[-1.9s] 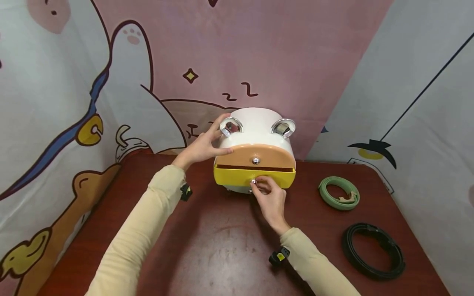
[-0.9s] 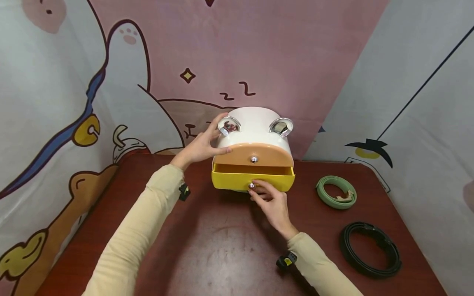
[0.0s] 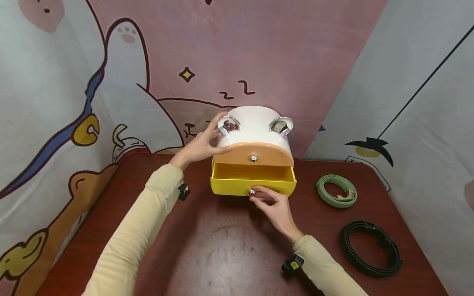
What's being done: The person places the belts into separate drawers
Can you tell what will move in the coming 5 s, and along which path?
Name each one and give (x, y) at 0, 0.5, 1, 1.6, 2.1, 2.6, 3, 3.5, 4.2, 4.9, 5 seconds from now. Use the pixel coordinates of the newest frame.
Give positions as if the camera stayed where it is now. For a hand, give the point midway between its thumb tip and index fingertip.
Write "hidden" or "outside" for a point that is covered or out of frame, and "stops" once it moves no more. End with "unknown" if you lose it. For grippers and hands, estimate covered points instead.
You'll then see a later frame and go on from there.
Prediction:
yellow drawer: (253, 181) (253, 183) (253, 183) (253, 186) (252, 189) stops
right hand: (257, 195) (256, 201) (254, 201) (255, 204) (254, 211) (255, 216) (255, 217) (256, 219) (271, 220) (290, 218) (292, 219)

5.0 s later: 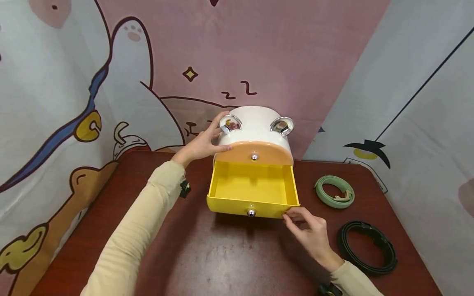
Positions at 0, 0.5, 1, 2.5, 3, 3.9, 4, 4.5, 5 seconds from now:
right hand: (292, 217) (300, 222) (308, 221) (324, 194) (335, 189) (357, 185) (357, 184) (357, 185) (354, 189)

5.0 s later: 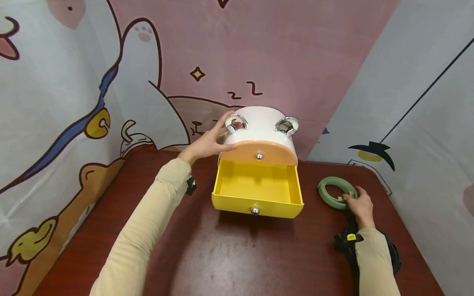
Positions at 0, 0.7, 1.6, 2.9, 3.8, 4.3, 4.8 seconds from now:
coiled green belt: (338, 192) (330, 193) (326, 191) (322, 183) (328, 172) stops
right hand: (358, 190) (349, 190) (345, 187) (341, 177) (349, 165) (349, 163) (347, 161)

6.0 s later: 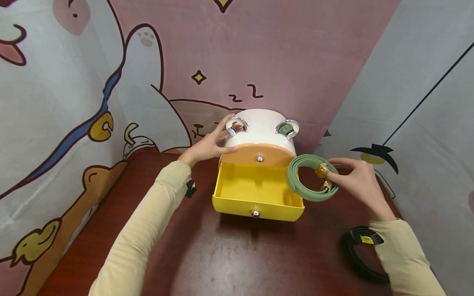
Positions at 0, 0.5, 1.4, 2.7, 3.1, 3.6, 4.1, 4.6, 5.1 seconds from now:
coiled green belt: (313, 178) (303, 180) (281, 183) (273, 184) (271, 185) (271, 184) (268, 186) stops
right hand: (331, 168) (319, 170) (298, 171) (289, 174) (286, 174) (285, 174) (281, 176) (283, 175) (286, 179)

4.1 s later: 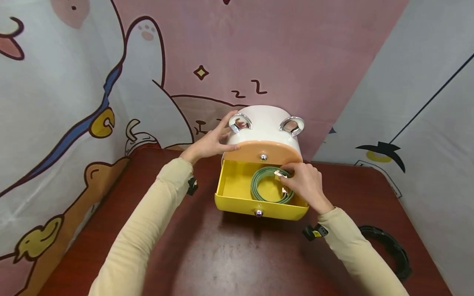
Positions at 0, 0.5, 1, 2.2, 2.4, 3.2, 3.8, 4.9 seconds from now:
right hand: (285, 174) (287, 174) (290, 178) (274, 195) (271, 199) (267, 214) (266, 218) (263, 217)

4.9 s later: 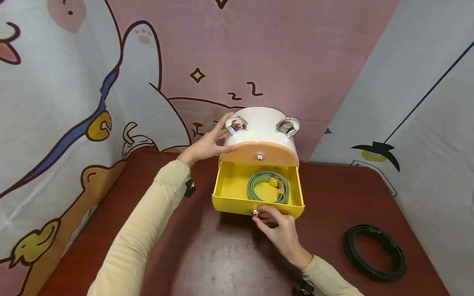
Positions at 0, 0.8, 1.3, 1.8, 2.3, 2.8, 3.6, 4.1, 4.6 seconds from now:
yellow drawer: (258, 190) (259, 186) (257, 185) (258, 183) (258, 181) (258, 178) (259, 175) stops
right hand: (260, 217) (261, 205) (259, 203) (259, 199) (260, 193) (261, 187) (262, 184) (262, 182) (262, 179)

